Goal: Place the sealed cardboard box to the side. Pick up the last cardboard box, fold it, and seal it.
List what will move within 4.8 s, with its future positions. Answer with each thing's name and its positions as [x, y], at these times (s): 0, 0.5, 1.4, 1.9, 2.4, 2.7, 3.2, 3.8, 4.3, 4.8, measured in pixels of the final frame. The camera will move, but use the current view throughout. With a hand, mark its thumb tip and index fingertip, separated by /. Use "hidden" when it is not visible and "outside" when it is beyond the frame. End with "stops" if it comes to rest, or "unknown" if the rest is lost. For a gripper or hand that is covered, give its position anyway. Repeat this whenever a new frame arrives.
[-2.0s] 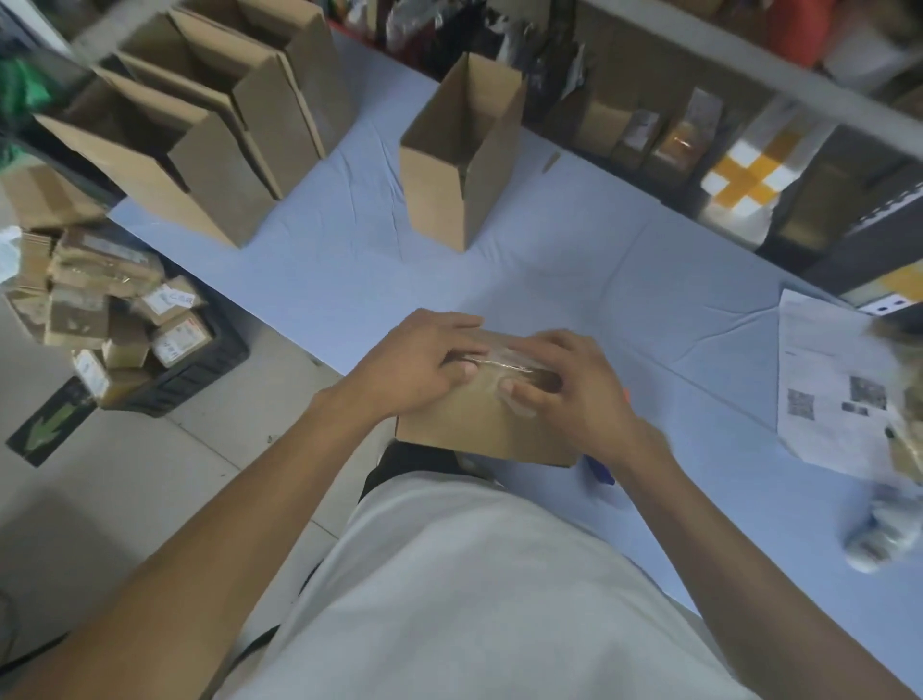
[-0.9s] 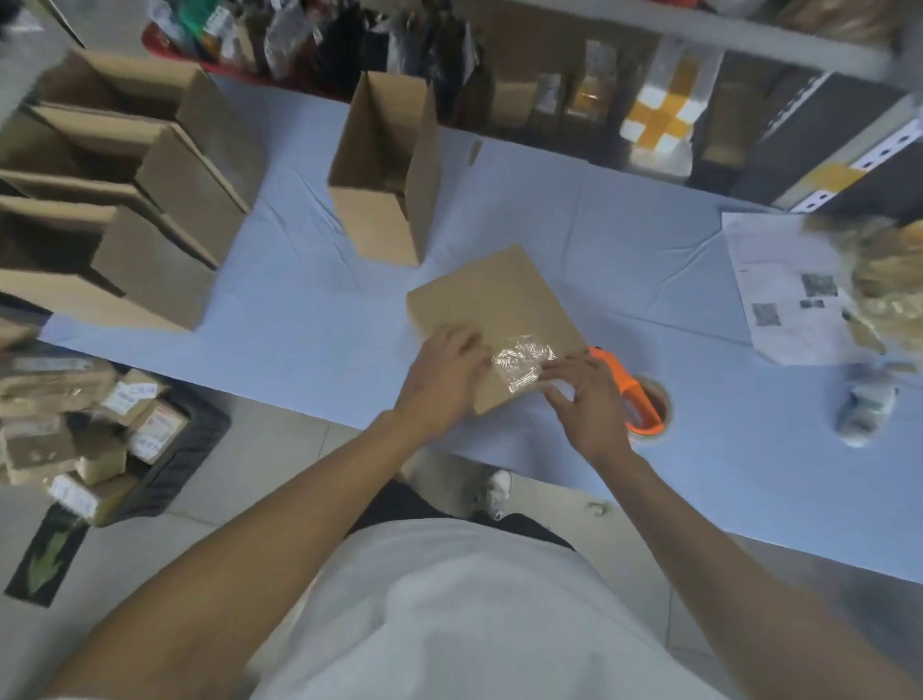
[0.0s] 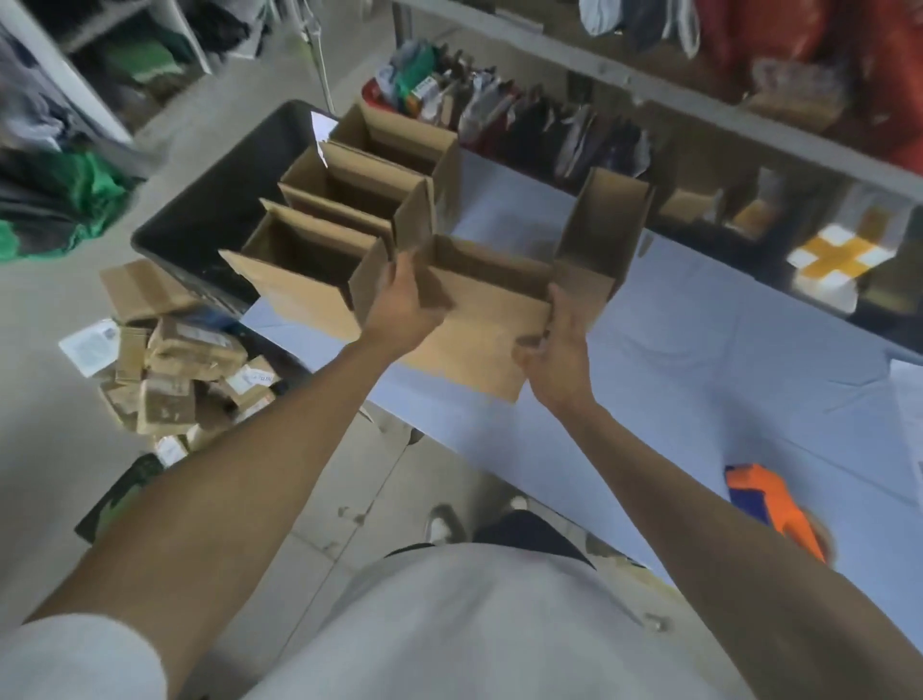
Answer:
brown cardboard box: [469, 315] [480, 290] [459, 277] stops
brown cardboard box: [603, 240] [603, 240] [689, 332] [713, 361] [657, 373] [644, 382] [657, 444] [670, 476] [677, 463] [673, 470]
left hand: [444, 308]/[416, 248] [505, 282]/[485, 218] [683, 354]/[683, 310] [677, 363]/[719, 326] [626, 417]/[654, 419] [630, 401]/[629, 339] [635, 403]/[612, 373] [688, 428]/[671, 387] [693, 390]/[671, 386] [687, 431]/[673, 386]
right hand: [512, 343]/[554, 288] [550, 276]/[579, 246] [688, 362]/[704, 353] [783, 354]/[806, 359] [712, 422]/[728, 404] [698, 408]/[705, 420] [678, 429]/[719, 390] [692, 451]/[708, 417] [713, 404]/[700, 408] [700, 402]/[687, 405]

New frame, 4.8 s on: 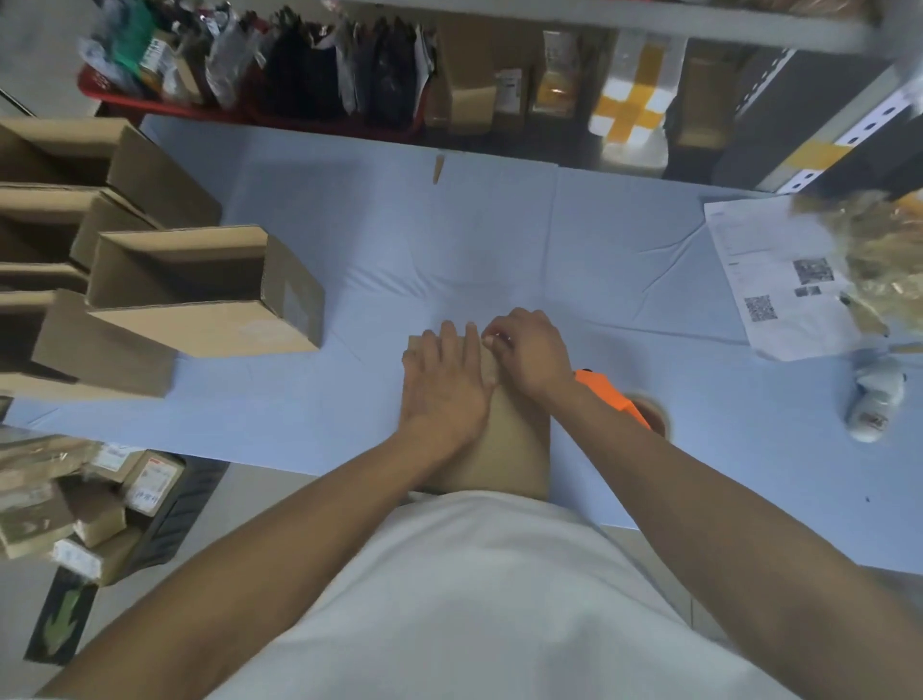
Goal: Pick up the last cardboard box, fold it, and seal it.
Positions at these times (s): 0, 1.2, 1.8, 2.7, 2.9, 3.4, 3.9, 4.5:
brown cardboard box: [479, 419] [459, 381] stops
orange and blue tape dispenser: [623, 404] [583, 377] [579, 366] [591, 386] [584, 382] [582, 377] [571, 373] [607, 391]
left hand: [488, 371]/[466, 327] [535, 348]/[541, 359] [547, 349]/[559, 352] [553, 381]/[562, 382] [549, 384]/[561, 381] [543, 392]/[557, 374] [538, 378]/[550, 382] [504, 370]/[504, 377]
right hand: [493, 336]/[486, 342] [578, 411]/[599, 371] [583, 410]/[596, 349] [597, 432]/[600, 371] [587, 428]/[595, 368] [581, 423]/[591, 361] [577, 419]/[581, 355] [615, 432]/[612, 378]

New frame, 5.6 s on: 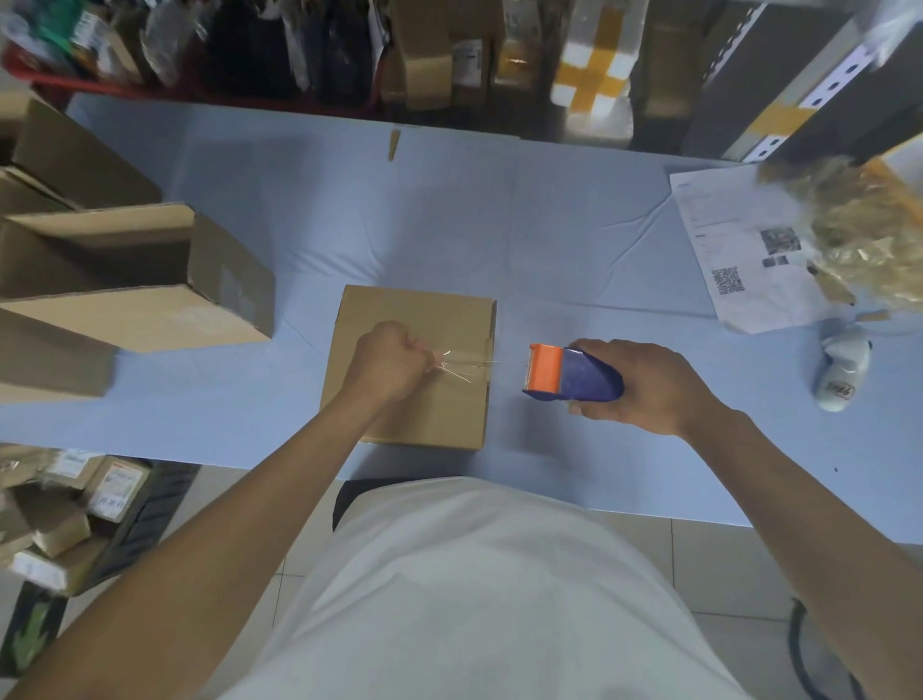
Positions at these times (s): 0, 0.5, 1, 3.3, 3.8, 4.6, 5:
orange and blue tape dispenser: [573, 375] [574, 354] [546, 353] [520, 401] [555, 376] [531, 414] [531, 414]
left hand: [434, 353]/[416, 362] [438, 334]/[423, 347] [491, 338]/[463, 350] [468, 398]/[482, 389] [469, 398]/[490, 411] [472, 452]/[484, 429] [424, 430]/[414, 382]
right hand: [574, 409]/[570, 353] [575, 389]/[572, 333] [553, 385]/[552, 343] [537, 422]/[542, 390] [545, 393]/[573, 366] [516, 388]/[510, 334] [464, 383]/[456, 343]

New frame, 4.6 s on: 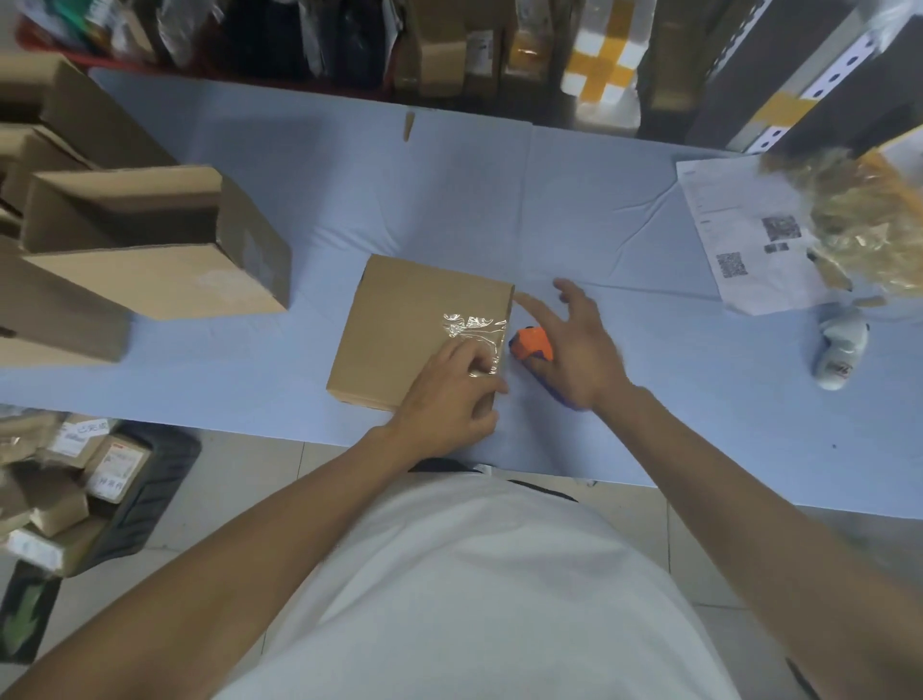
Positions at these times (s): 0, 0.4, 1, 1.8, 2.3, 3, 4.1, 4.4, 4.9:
brown cardboard box: [421, 339] [425, 339] [440, 363] [430, 354] [402, 302] [413, 284] [426, 353] [434, 377] [428, 377]
orange and blue tape dispenser: [545, 355] [545, 355] [545, 355] [545, 355] [545, 355] [545, 355] [547, 349] [579, 352] [579, 352]
left hand: [490, 413]/[501, 391] [448, 383]/[438, 338] [437, 318]/[439, 321] [417, 308]/[413, 299] [362, 266]/[373, 259] [372, 291]/[354, 225] [455, 344]/[433, 266] [445, 347]/[400, 265] [425, 294]/[406, 302]
right hand: [531, 356]/[525, 303] [486, 340]/[478, 303] [455, 331]/[446, 319] [422, 317]/[417, 290] [402, 281]/[436, 243] [423, 325]/[488, 284] [548, 354]/[564, 331] [477, 333]/[482, 308] [453, 303]/[443, 305]

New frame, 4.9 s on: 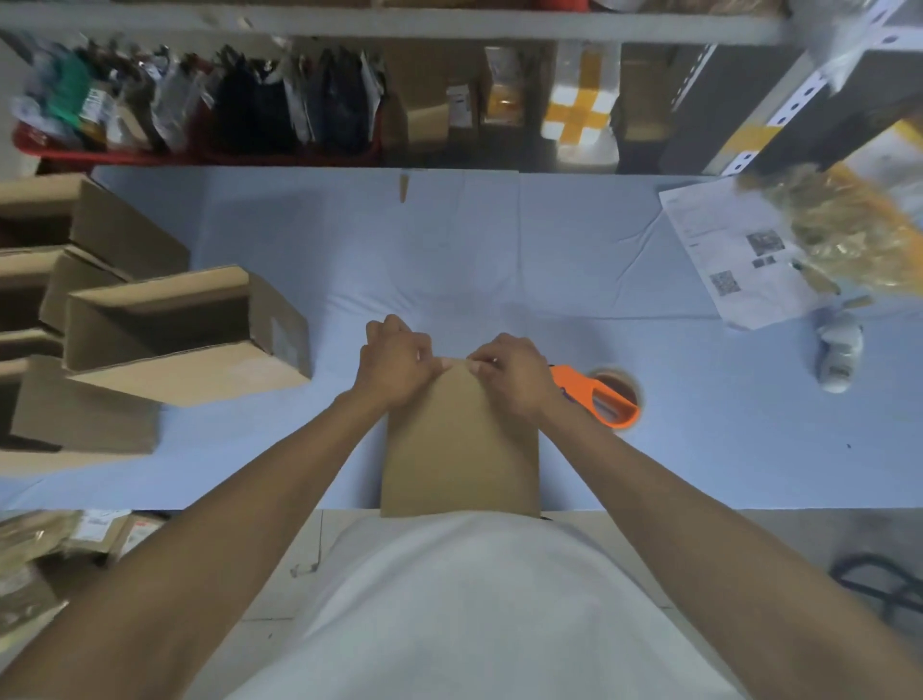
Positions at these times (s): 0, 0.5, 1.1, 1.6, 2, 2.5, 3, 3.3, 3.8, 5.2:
brown cardboard box: [461, 436] [454, 427] [435, 389] stops
orange and blue tape dispenser: [597, 397] [597, 397] [571, 382] [577, 375] [576, 396] [589, 374] [569, 373] [557, 378] [594, 393] [577, 405]
left hand: [448, 356]/[431, 365] [512, 420]/[454, 362] [439, 442]/[506, 381] [532, 348]/[538, 355] [506, 382]/[511, 371] [524, 368]/[531, 370] [516, 376]/[525, 375] [482, 372]/[504, 374] [467, 374]/[471, 381] [491, 368]/[503, 368]
right hand: [476, 362]/[466, 364] [473, 355]/[467, 356] [593, 409]/[555, 364] [575, 414]/[580, 364] [596, 431]/[580, 388] [594, 413]/[583, 367] [566, 416]/[558, 361] [561, 419]/[550, 366] [607, 424]/[592, 383] [574, 436]/[577, 388]

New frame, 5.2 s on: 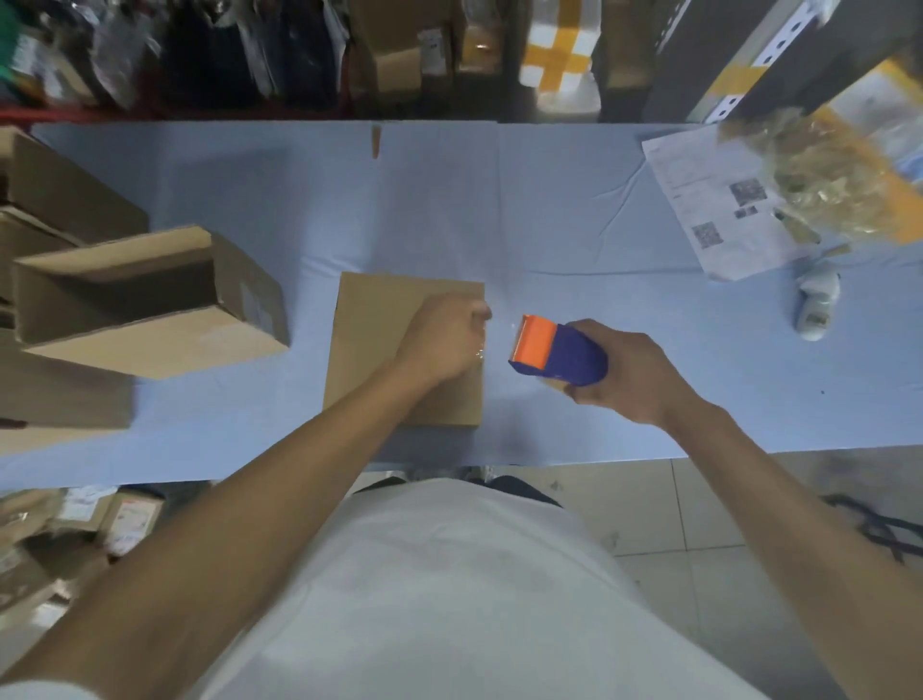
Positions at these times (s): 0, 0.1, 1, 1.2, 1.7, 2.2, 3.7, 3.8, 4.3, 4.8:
brown cardboard box: [405, 348] [405, 348] [405, 348] [405, 348] [405, 348] [386, 346] [469, 411] [470, 410] [462, 423] [435, 339]
orange and blue tape dispenser: [558, 352] [550, 356] [550, 376] [533, 376] [529, 316] [549, 341] stops
left hand: [473, 324]/[485, 325] [488, 334]/[489, 350] [438, 353]/[406, 357] [458, 363]/[447, 345] [465, 381]/[481, 355] [479, 399]/[462, 369] [453, 355]/[441, 369] [459, 362]/[447, 361] [434, 375]/[447, 372] [464, 425]/[448, 386]
right hand: [557, 389]/[560, 341] [546, 395]/[550, 342] [575, 410]/[559, 367] [564, 408]/[551, 372] [529, 351]/[549, 311] [439, 312]/[432, 267] [465, 347]/[447, 358] [463, 349]/[448, 365] [468, 367]/[460, 387] [513, 407]/[485, 377]

